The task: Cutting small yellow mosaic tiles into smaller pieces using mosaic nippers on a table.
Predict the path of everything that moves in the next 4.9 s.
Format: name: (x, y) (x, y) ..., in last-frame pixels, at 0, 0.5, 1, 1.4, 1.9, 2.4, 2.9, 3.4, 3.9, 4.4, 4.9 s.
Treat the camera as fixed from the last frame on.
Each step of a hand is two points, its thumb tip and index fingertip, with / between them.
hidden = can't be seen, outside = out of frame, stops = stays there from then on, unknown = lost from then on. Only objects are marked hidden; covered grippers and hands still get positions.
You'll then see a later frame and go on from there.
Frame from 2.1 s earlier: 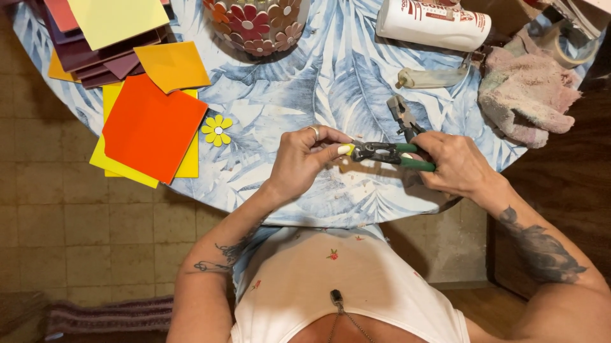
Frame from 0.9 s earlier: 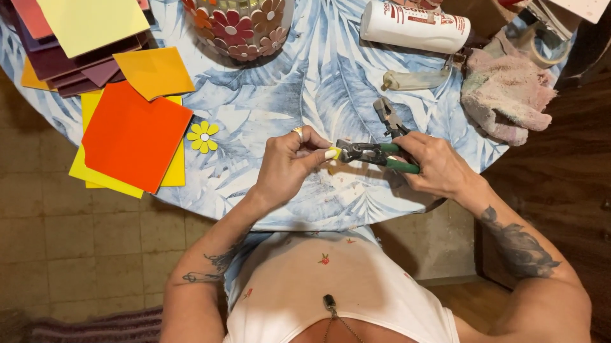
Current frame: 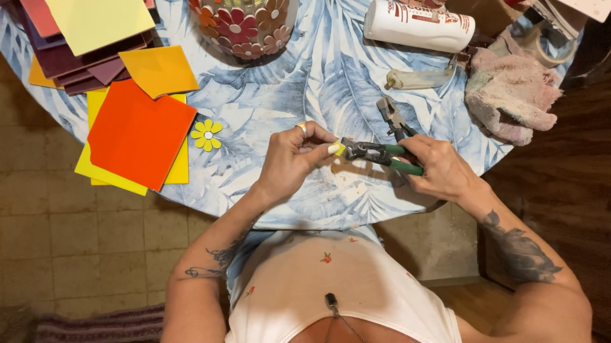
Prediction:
left hand: (334, 147)/(336, 139) (331, 140)/(346, 135) (331, 139)/(348, 137) (330, 131)/(344, 128) (336, 137)/(340, 152) stops

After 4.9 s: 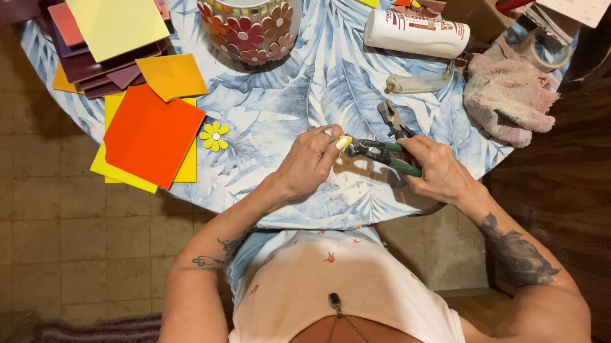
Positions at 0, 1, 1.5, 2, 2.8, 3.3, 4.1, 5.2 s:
green-handled mosaic nippers: (383, 153) (382, 154) (384, 157) (382, 158) (363, 104) (371, 106) (368, 107) (369, 116)
small yellow tile piece: (346, 142) (344, 146) (344, 149) (342, 153) (320, 104) (330, 102) (333, 102) (334, 116)
left hand: (338, 136)/(341, 153) (338, 141)/(341, 158) (338, 140)/(344, 158) (337, 143)/(339, 163) (314, 106)/(318, 117) (326, 103)/(329, 112) (327, 99)/(331, 112) (331, 111)/(333, 121)
right hand: (398, 165)/(396, 147) (398, 163)/(397, 146) (398, 166)/(397, 155) (397, 168)/(393, 151) (379, 107)/(376, 92) (383, 108)/(380, 98) (383, 110)/(380, 95) (386, 117)/(381, 100)

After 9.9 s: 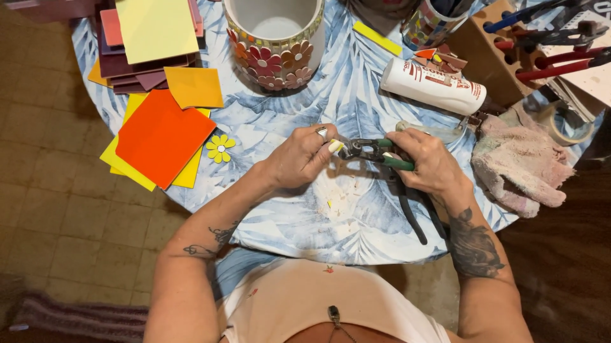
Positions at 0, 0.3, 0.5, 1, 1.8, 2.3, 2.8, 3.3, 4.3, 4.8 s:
left hand: (336, 140)/(332, 152) (334, 142)/(331, 154) (332, 145)/(332, 156) (332, 140)/(330, 151) (334, 146)/(334, 155) (332, 145)/(333, 154) (328, 144)/(332, 156) (328, 143)/(330, 157) (330, 146)/(326, 163) (330, 138)/(328, 151)

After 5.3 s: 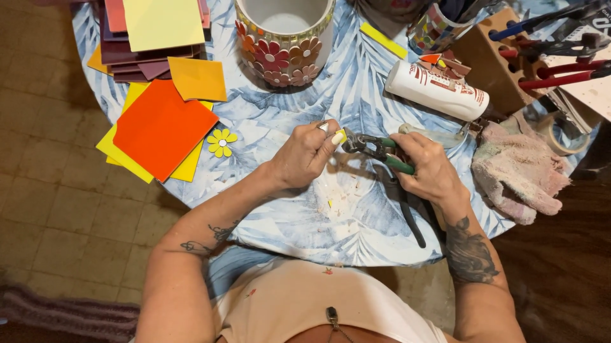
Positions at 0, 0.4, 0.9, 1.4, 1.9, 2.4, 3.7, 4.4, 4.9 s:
green-handled mosaic nippers: (379, 150) (380, 151) (380, 153) (378, 155) (379, 153) (377, 155) (374, 160) stops
small yellow tile piece: (341, 136) (342, 138) (341, 142) (340, 147) (342, 140) (340, 143) (340, 149) stops
left hand: (336, 133)/(331, 151) (336, 137)/(332, 151) (335, 140)/(334, 154) (334, 141)/(340, 151) (335, 137)/(334, 151) (335, 141)/(332, 156) (336, 146)/(334, 156) (335, 142)/(333, 159) (333, 147)/(330, 159)

